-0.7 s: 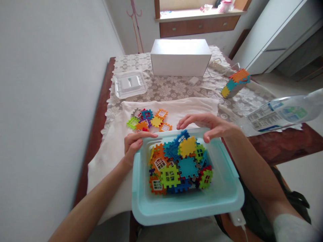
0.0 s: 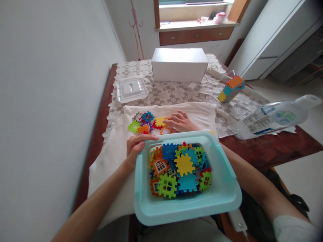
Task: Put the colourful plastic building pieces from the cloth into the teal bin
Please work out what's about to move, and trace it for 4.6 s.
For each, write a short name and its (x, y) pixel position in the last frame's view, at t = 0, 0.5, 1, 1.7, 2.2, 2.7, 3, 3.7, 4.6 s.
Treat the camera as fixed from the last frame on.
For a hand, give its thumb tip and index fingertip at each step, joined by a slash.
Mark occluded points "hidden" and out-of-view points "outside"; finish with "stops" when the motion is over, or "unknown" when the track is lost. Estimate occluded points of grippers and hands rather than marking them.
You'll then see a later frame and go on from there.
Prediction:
teal plastic bin: (187, 176) (187, 176) (187, 177) (186, 177) (186, 177) (187, 177) (187, 177) (187, 179) (188, 185)
orange window piece: (168, 120) (180, 123) (186, 118) (189, 117) (194, 114) (186, 119) (185, 119) (181, 121) (186, 155)
yellow square piece: (159, 122) (169, 124) (178, 119) (181, 121) (184, 121) (182, 119) (182, 121) (176, 121) (177, 157)
right hand: (170, 129)/(164, 129) (177, 128)/(173, 126) (181, 121)/(181, 116) (187, 120)/(183, 117) (187, 120)/(190, 118) (183, 122)/(178, 116) (182, 126)/(180, 117) (178, 127)/(176, 122) (175, 128)/(171, 125)

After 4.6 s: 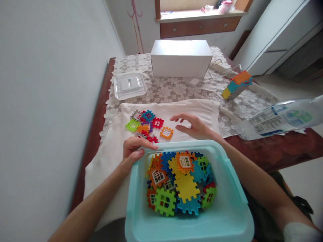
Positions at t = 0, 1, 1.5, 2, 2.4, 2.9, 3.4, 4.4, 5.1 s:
yellow square piece: hidden (211, 135) (210, 128) (179, 164) stops
red window piece: (158, 123) (158, 123) (158, 123) (158, 123) (164, 126) (170, 120) stops
red square piece: (152, 140) (152, 140) hidden hidden hidden hidden (163, 134) (178, 126) (183, 131)
purple window piece: (148, 127) (148, 127) (148, 127) (148, 127) (148, 127) (152, 132) (155, 128) (171, 122) (174, 125)
right hand: (175, 128)/(171, 124) (197, 123)/(194, 123) (203, 131)/(203, 127) (175, 126)/(165, 119) (167, 132)/(165, 130) (165, 144)/(156, 140) (165, 139)/(157, 134) (172, 126)/(169, 117) (174, 130)/(166, 120)

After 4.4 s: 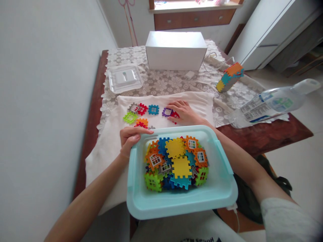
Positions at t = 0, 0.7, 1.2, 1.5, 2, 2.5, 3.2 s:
red window piece: (166, 110) (166, 110) (173, 108) (176, 108) (181, 107) (181, 109) (180, 111)
red square piece: (174, 116) (179, 117) (179, 117) (179, 117) (179, 117) (180, 116) (182, 112)
purple window piece: (167, 112) (170, 114) (164, 112) (166, 115) (177, 109) (174, 110) (176, 109)
right hand: (168, 118)/(165, 109) (170, 121)/(162, 111) (169, 120)/(163, 114) (168, 119)/(166, 116) (177, 107)/(173, 106) (171, 120)/(168, 106) (174, 112)/(170, 108)

